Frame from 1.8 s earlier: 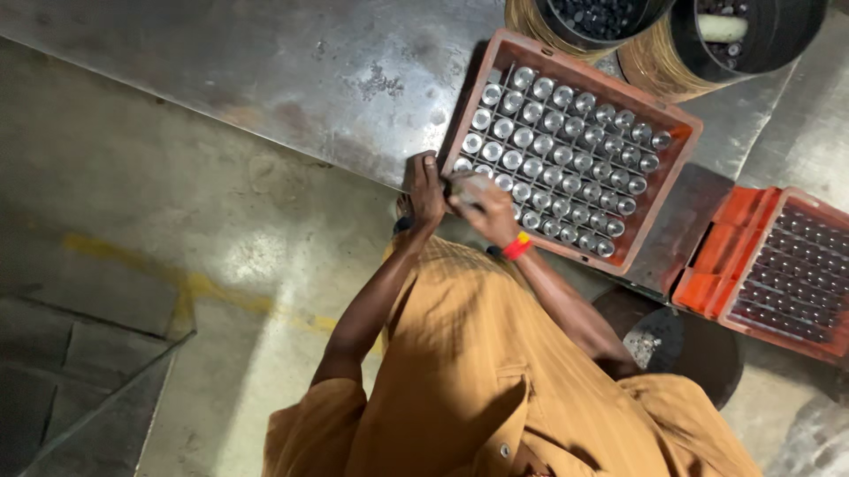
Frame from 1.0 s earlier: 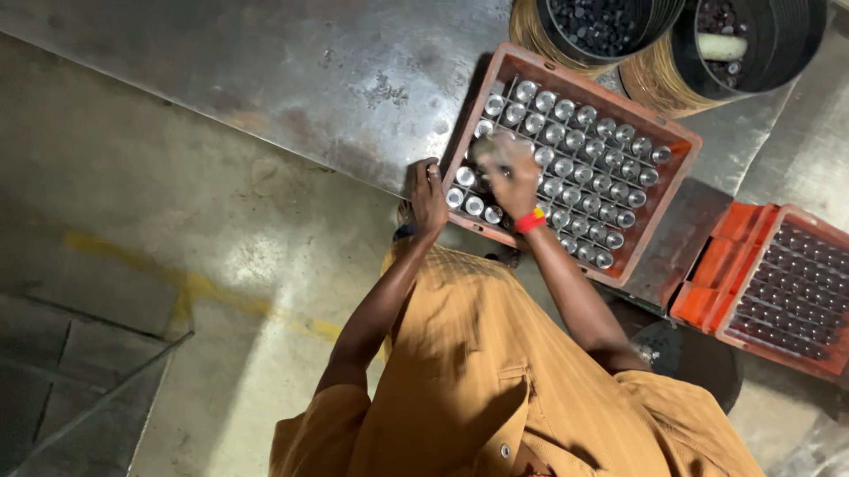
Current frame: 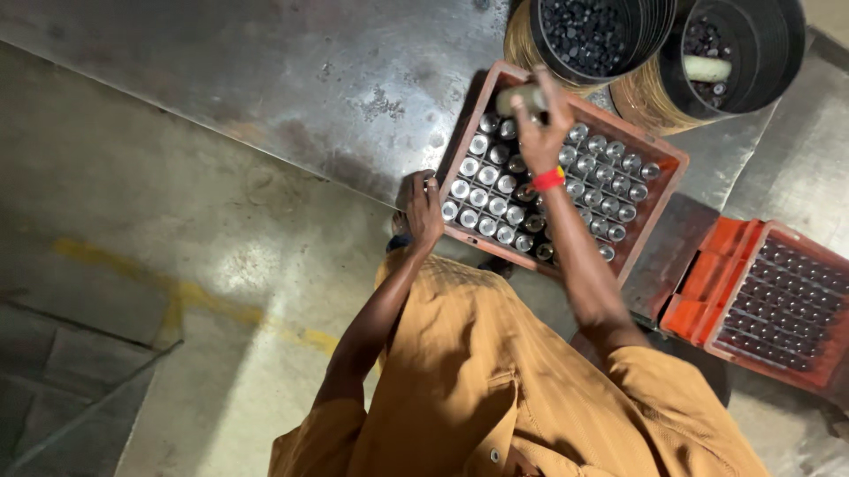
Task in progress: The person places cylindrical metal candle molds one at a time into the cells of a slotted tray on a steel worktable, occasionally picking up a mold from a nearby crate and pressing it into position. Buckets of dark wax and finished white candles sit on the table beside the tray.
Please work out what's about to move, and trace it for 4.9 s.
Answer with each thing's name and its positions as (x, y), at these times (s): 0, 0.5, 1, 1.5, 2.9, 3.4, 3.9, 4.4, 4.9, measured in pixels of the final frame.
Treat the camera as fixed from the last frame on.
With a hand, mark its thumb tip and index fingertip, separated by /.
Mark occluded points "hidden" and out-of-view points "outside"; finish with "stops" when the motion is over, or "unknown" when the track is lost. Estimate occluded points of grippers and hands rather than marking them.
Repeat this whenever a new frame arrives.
white candle-like cylinder: (521, 101) (527, 119) (524, 192) (572, 129) (562, 55) stops
metal cylinder mold: (538, 117) (538, 117) (538, 117) (538, 117) (538, 117) (538, 117) (538, 116) (582, 135) (537, 116)
left hand: (432, 180)/(430, 171) (431, 179)/(431, 171) (423, 179)/(424, 171) (426, 184)/(427, 173) (446, 149)/(428, 133) (464, 161)/(461, 144) (516, 108)/(509, 82) (507, 96)/(503, 81) (491, 127)/(512, 112)
right hand: (510, 97)/(533, 68) (519, 114)/(540, 85) (513, 195)/(528, 171) (560, 134)/(592, 110) (578, 54)/(580, 34) (539, 169)/(543, 157) (511, 109)/(525, 101) (597, 116)/(587, 102) (550, 135)/(554, 121)

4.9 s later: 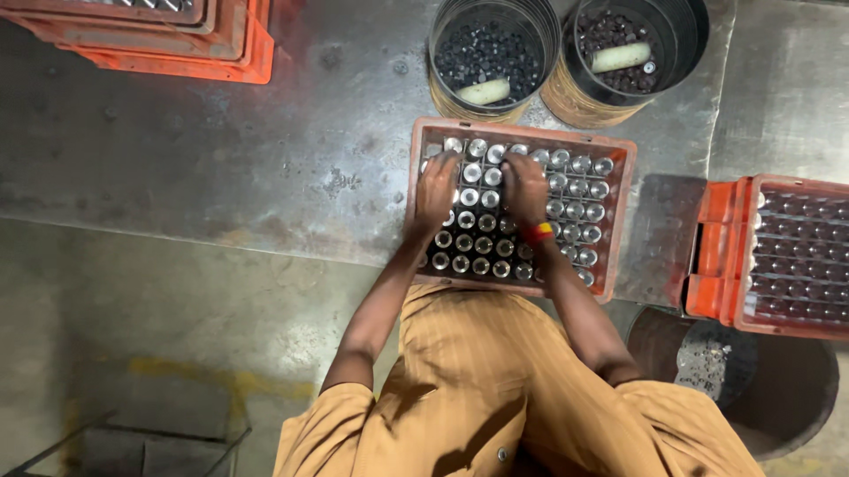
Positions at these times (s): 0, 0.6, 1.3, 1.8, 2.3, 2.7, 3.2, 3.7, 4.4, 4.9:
metal cylinder mold: (560, 159) (560, 159) (560, 160) (582, 167) (559, 162) stops
metal cylinder mold: (602, 167) (602, 167) (602, 167) (602, 167) (602, 167) (603, 165) (625, 185) (604, 166) stops
left hand: (450, 167)/(464, 148) (495, 141)/(481, 139) (520, 157)/(519, 143) (545, 148)/(535, 137) (525, 170)/(542, 145) (588, 166)/(564, 156) (582, 140)/(572, 130) (538, 180)/(550, 166) (433, 165)/(418, 141) (435, 199)/(431, 161)
right hand: (502, 160)/(502, 146) (537, 144)/(548, 131) (555, 154)/(561, 145) (591, 145)/(596, 134) (562, 173)/(571, 154) (584, 156)/(610, 138) (639, 156)/(622, 158) (587, 186)/(587, 176) (442, 174)/(443, 159) (457, 191)/(471, 171)

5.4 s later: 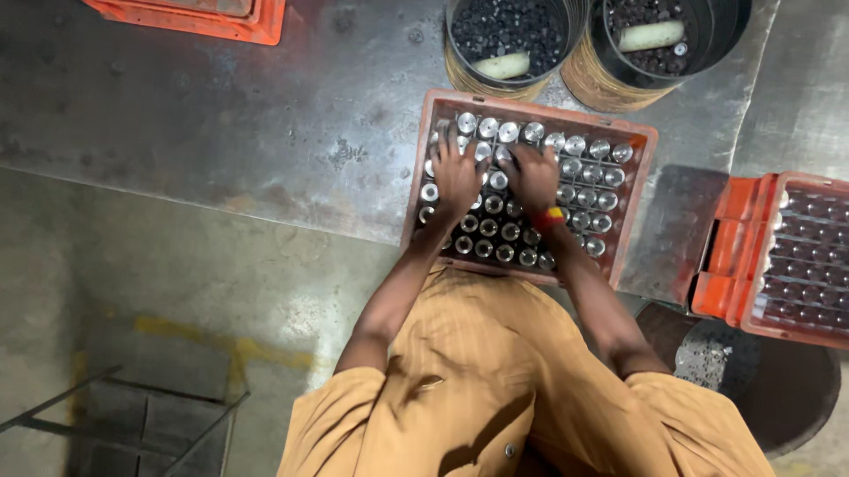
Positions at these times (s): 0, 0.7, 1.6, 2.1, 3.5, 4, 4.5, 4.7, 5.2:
left hand: (488, 158)/(474, 140) (480, 175)/(471, 151) (491, 120)/(494, 106) (528, 168)/(538, 150) (505, 172)/(508, 164) (468, 174)/(468, 165) (430, 182)/(424, 165) (439, 175)/(429, 152) (444, 166)/(434, 148)
right hand: (502, 158)/(509, 148) (500, 180)/(511, 162) (612, 152)/(604, 147) (566, 173)/(569, 161) (599, 178)/(610, 167) (599, 191)/(621, 179) (498, 193)/(499, 181) (452, 178)/(456, 167) (456, 177)/(460, 170)

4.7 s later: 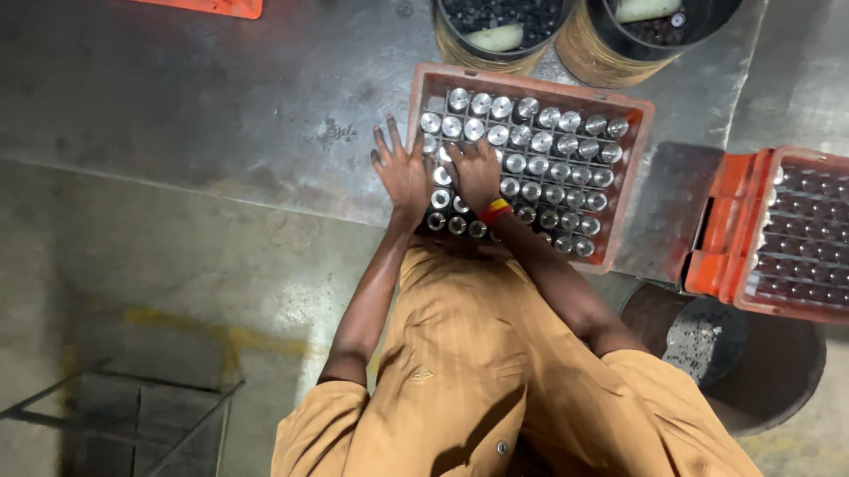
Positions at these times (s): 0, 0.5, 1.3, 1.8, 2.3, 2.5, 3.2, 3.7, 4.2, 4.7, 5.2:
left hand: (430, 156)/(420, 132) (436, 146)/(426, 128) (446, 175)/(452, 154) (457, 135)/(450, 125) (457, 178)/(468, 152) (497, 170)/(496, 156) (510, 167)/(509, 161) (552, 173)/(544, 156) (543, 122)/(563, 149) (530, 187)/(537, 175) (429, 175)/(430, 166)
right hand: (445, 159)/(448, 147) (449, 157)/(453, 150) (490, 166)/(490, 160) (534, 147)/(535, 139) (499, 176)/(499, 160) (529, 176)/(535, 165) (549, 175)/(551, 166) (572, 177)/(579, 166) (659, 178)/(639, 159) (596, 182)/(605, 170) (669, 190)/(660, 183)

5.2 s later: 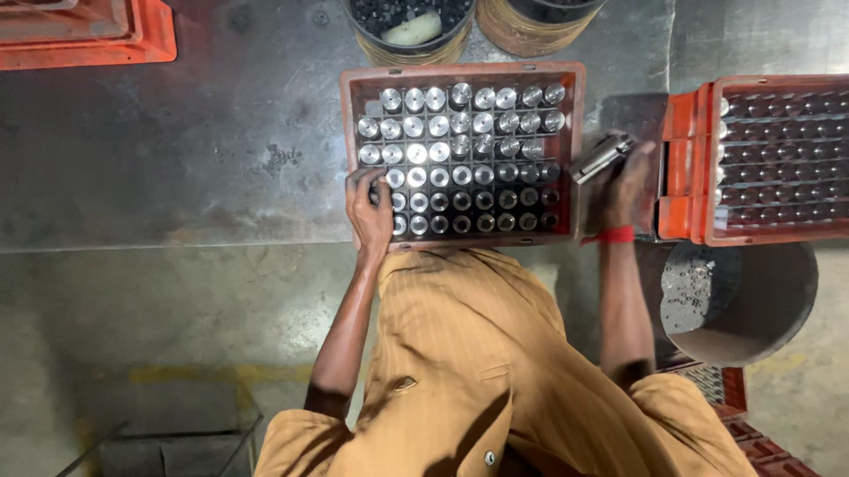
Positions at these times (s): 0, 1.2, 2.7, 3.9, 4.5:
left hand: (383, 180)/(382, 171) (375, 192)/(376, 162) (390, 210)/(382, 192) (401, 220)/(407, 202) (377, 197)/(387, 193)
right hand: (623, 144)/(614, 138) (405, 183)/(398, 173) (429, 204)/(425, 195) (423, 229)/(416, 219) (448, 195)/(441, 187)

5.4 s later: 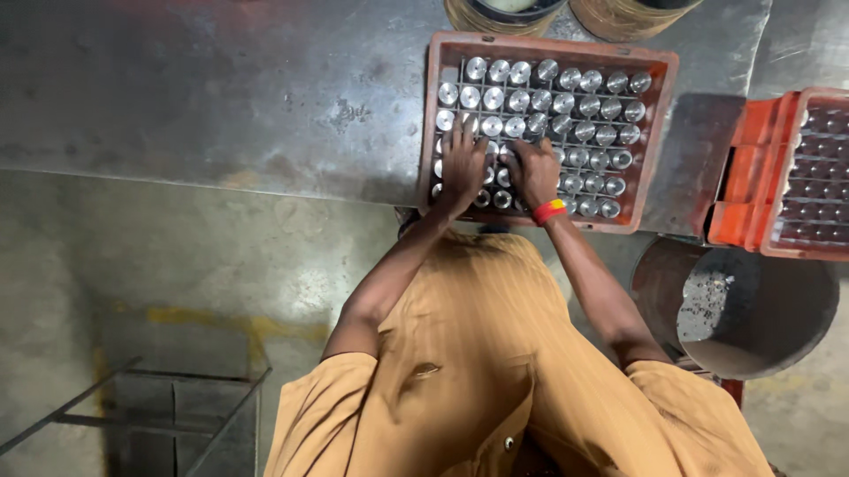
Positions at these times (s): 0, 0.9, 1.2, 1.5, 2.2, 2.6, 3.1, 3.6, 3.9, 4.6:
left hand: (497, 150)/(486, 136) (465, 193)/(476, 161) (481, 178)/(477, 164) (484, 177)/(479, 163) (478, 200)/(485, 186) (474, 163)/(481, 169) (486, 190)/(492, 174) (534, 151)/(525, 134) (527, 142)/(523, 136) (514, 177)/(509, 164)
right hand: (501, 156)/(509, 147) (511, 185)/(509, 170) (517, 184)/(513, 173) (527, 182)/(528, 171) (496, 203)/(496, 192) (549, 185)/(548, 167) (531, 188)/(525, 177) (562, 164)/(566, 152) (564, 162)/(568, 146) (534, 183)/(534, 176)

